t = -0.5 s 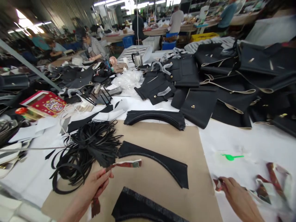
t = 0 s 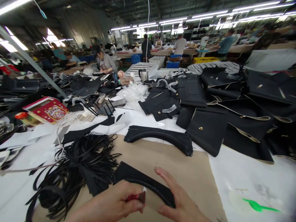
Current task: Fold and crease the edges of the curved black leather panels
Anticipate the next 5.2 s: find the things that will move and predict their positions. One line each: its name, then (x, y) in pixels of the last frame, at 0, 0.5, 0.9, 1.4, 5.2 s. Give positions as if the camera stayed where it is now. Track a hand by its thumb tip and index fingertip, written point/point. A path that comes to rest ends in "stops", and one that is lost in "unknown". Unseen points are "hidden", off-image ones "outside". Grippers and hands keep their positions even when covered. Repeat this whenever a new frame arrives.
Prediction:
stack of curved black leather panels: (160, 135) (160, 135) (160, 135) (160, 135) (148, 174)
short red-and-white fabric strip: (139, 197) (157, 152) (152, 152) (155, 159) (157, 163)
left hand: (142, 204)/(140, 214) (138, 152)/(141, 147) (133, 154)/(141, 145) (134, 156)/(140, 153) (150, 166)/(151, 165)
right hand: (162, 208)/(158, 175) (173, 166)/(169, 159) (175, 167)/(170, 158) (183, 171)/(180, 161) (167, 172)/(166, 166)

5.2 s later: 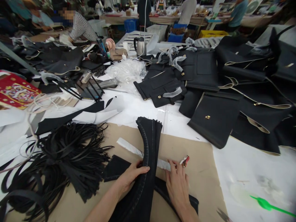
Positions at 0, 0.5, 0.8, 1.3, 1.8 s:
stack of curved black leather panels: (146, 173) (148, 162) (149, 159) stops
left hand: (149, 168)/(150, 163) (149, 154)/(146, 152) (150, 141)/(144, 141) (149, 141)/(143, 142) (147, 141)/(146, 137)
right hand: (168, 171)/(166, 162) (163, 155)/(162, 152) (158, 143)/(159, 145) (158, 142)/(160, 145) (158, 141)/(156, 142)

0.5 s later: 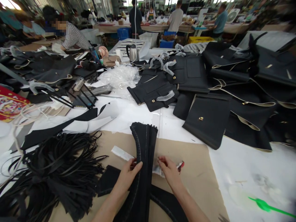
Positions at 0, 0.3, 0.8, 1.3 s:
left hand: (144, 163)/(141, 160) (145, 148)/(140, 148) (144, 148)/(138, 149) (142, 149)/(140, 144)
right hand: (160, 162)/(158, 159) (154, 150)/(155, 151) (153, 148)/(156, 151) (153, 147)/(151, 149)

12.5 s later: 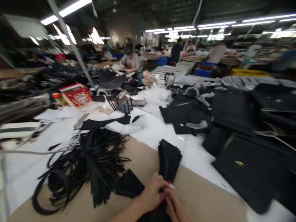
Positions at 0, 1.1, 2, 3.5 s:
short red-and-white fabric strip: (168, 186) (167, 189) (170, 192) (169, 196)
left hand: (172, 195)/(172, 193) (169, 189)/(170, 187) (163, 193)/(169, 184) (165, 182)/(167, 184)
right hand: (165, 195)/(163, 193) (169, 194)/(169, 204) (171, 190)/(168, 198) (171, 202)/(171, 213)

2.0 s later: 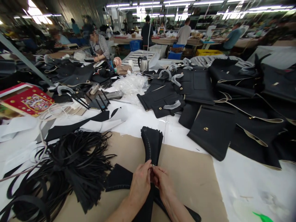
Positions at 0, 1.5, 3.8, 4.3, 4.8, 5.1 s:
stack of curved black leather panels: (151, 176) (151, 176) outside hidden hidden hidden
short red-and-white fabric strip: (152, 167) (152, 170) outside hidden hidden hidden
left hand: (147, 170)/(151, 161) (147, 160)/(150, 161) outside unknown
right hand: (153, 165)/(152, 172) (155, 174)/(156, 182) unknown

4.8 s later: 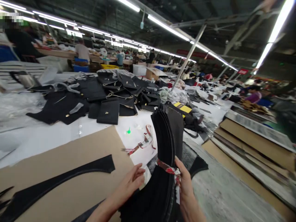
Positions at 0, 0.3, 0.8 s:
stack of curved black leather panels: (166, 170) (226, 181) (250, 211)
short red-and-white fabric strip: (168, 169) (230, 183) (260, 213)
left hand: (143, 178)/(145, 167) (248, 209)/(226, 183) outside/(249, 214)
right hand: (174, 158)/(169, 157) (233, 171)/(221, 168) (272, 202)/(259, 204)

